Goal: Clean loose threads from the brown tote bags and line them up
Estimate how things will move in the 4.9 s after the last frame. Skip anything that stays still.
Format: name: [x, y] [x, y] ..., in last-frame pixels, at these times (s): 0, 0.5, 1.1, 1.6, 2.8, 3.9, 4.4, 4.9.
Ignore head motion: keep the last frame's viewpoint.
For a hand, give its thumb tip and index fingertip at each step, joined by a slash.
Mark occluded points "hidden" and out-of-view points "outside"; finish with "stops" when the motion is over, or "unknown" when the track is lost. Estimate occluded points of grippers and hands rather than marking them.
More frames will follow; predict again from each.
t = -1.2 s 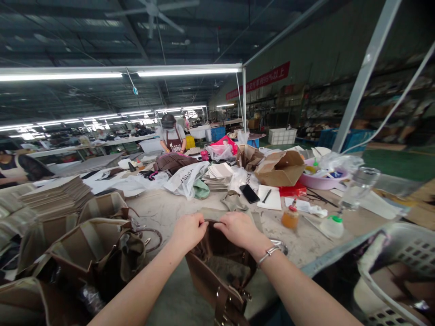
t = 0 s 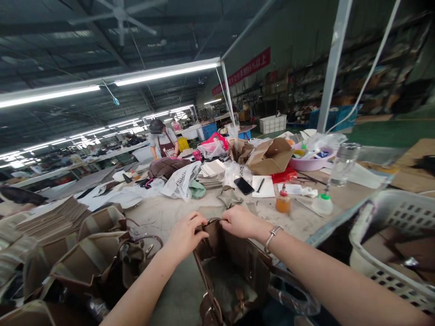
brown tote bag: [232, 270] [224, 269] [219, 272] [220, 278] [222, 276] [225, 269] [220, 273] [221, 272]
left hand: [205, 233]/[207, 227] [202, 228]/[201, 232] [199, 237]/[196, 229] [197, 232]/[197, 231] [198, 232]/[198, 234] [198, 227]/[198, 229] [200, 237]/[198, 225] [201, 234]/[200, 234]
right hand: [222, 222]/[226, 227] [213, 232]/[216, 223] [211, 224]/[214, 226] [211, 224]/[215, 226] [212, 224]/[214, 226] [208, 227]/[210, 221] [206, 226]/[209, 226] [207, 224]/[210, 225]

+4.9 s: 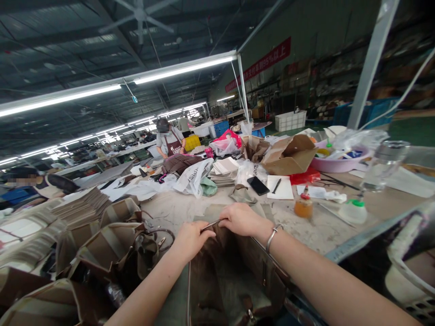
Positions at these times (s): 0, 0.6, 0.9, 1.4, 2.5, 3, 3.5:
left hand: [214, 234]/[213, 234] [215, 227]/[210, 235] [215, 229]/[210, 237] [207, 227]/[208, 230] [214, 226]/[212, 233] [210, 225]/[210, 229] [206, 220]/[209, 229]

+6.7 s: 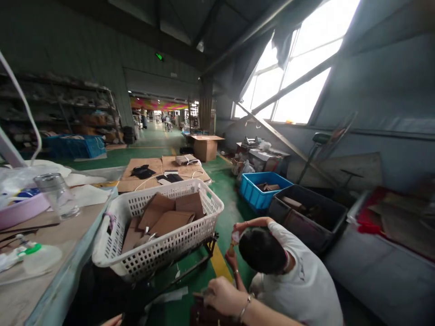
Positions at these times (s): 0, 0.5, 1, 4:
brown tote bag: [207, 317] [198, 295] [200, 286] [177, 247]
right hand: [207, 305]/[210, 306] [195, 322]/[200, 316] [203, 291]/[204, 287] [215, 232]/[217, 234]

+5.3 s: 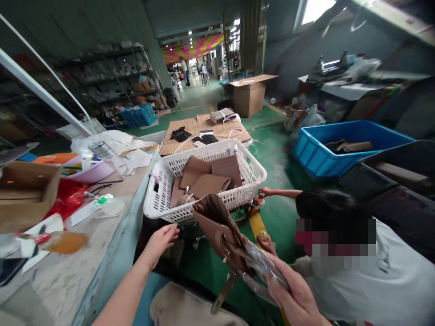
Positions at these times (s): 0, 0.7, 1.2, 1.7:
brown tote bag: hidden [217, 256] [211, 265] [209, 260]
left hand: [181, 228]/[182, 226] [195, 230]/[197, 228] [190, 238]/[188, 240] [191, 240]/[192, 241]

